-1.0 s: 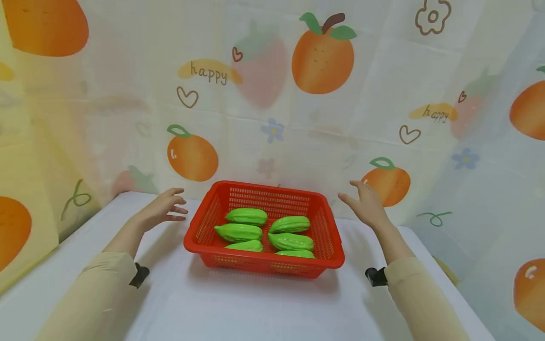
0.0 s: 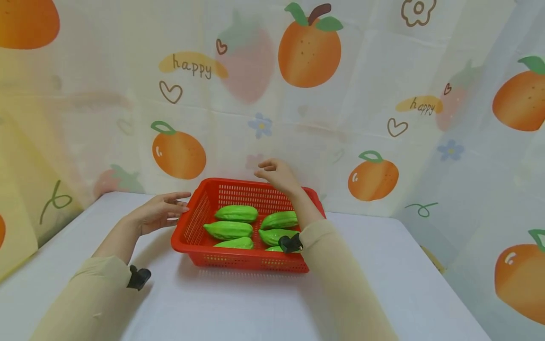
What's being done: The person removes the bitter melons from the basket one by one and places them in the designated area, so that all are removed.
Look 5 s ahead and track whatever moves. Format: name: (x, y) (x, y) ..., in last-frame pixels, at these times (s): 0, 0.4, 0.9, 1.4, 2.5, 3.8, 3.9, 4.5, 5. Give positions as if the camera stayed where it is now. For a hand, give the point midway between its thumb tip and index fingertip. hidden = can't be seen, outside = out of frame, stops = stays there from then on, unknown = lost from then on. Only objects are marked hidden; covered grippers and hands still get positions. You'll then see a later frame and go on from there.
green bitter melon: (238, 214) (238, 214) (238, 214) (238, 214) (236, 212) (239, 194) (240, 191) (250, 180) (262, 173)
right hand: (253, 168) (243, 174) (240, 190) (239, 201) (241, 211) (244, 193) (245, 191) (254, 180) (267, 174)

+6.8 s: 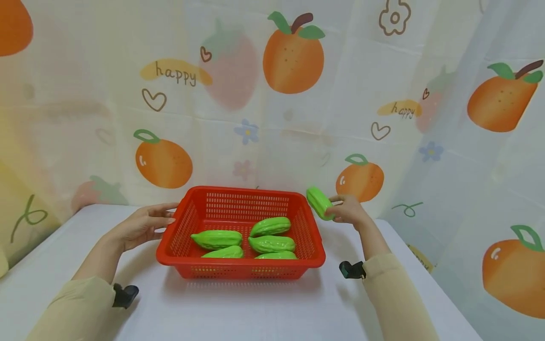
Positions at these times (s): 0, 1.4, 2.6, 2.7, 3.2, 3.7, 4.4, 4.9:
green bitter melon: (319, 203) (328, 232) stops
right hand: (320, 206) (327, 236) (328, 236) (327, 236) (330, 226) (328, 205) (311, 181) (289, 172)

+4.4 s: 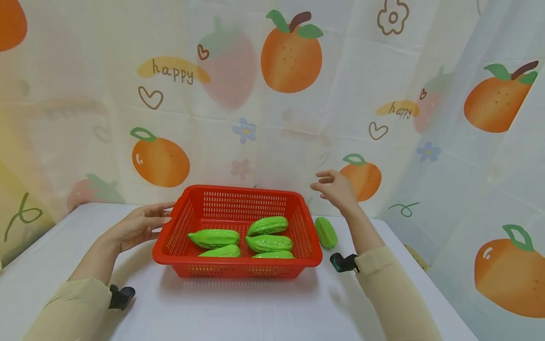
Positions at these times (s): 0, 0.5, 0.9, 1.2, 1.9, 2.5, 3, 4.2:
right hand: (308, 180) (287, 172) (264, 174) (249, 176) (228, 184) (221, 206) (219, 224) (221, 236)

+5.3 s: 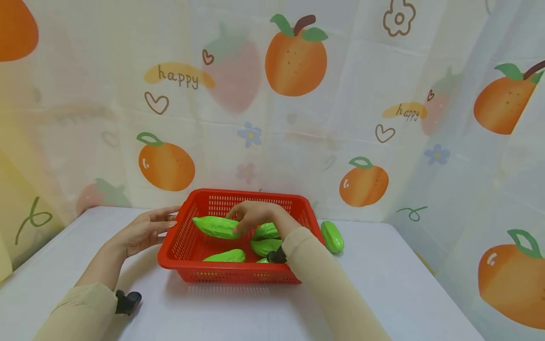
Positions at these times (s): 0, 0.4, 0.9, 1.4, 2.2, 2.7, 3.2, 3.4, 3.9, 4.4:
green bitter melon: (218, 227) (224, 217) (233, 199) (245, 189) (270, 178) (290, 184) (310, 191) (318, 195) (333, 206) (344, 214)
right hand: (224, 226) (230, 217) (239, 201) (250, 193) (274, 184) (294, 190) (312, 197) (319, 201) (334, 212) (344, 220)

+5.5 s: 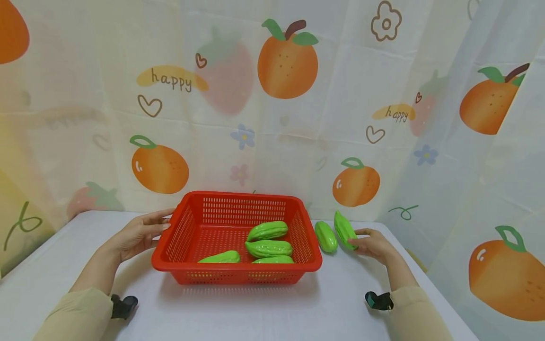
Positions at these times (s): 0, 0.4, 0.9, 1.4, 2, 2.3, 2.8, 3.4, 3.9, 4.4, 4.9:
right hand: (346, 237) (345, 240) (346, 241) (346, 242) (346, 243) (345, 242) (348, 239) (355, 221) (342, 210) (323, 206) (306, 207)

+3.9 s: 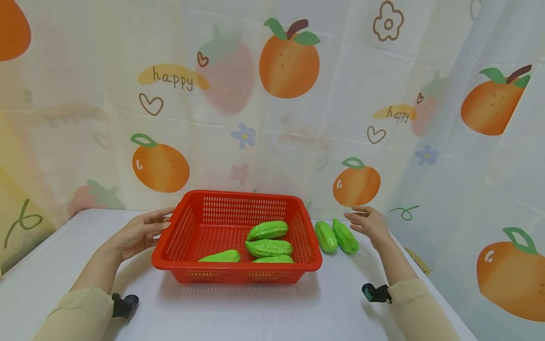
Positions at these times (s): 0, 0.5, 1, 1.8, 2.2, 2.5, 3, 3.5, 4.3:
right hand: (343, 210) (324, 206) (307, 207) (272, 217) (253, 224) (239, 230) (225, 235) (224, 247) (221, 253)

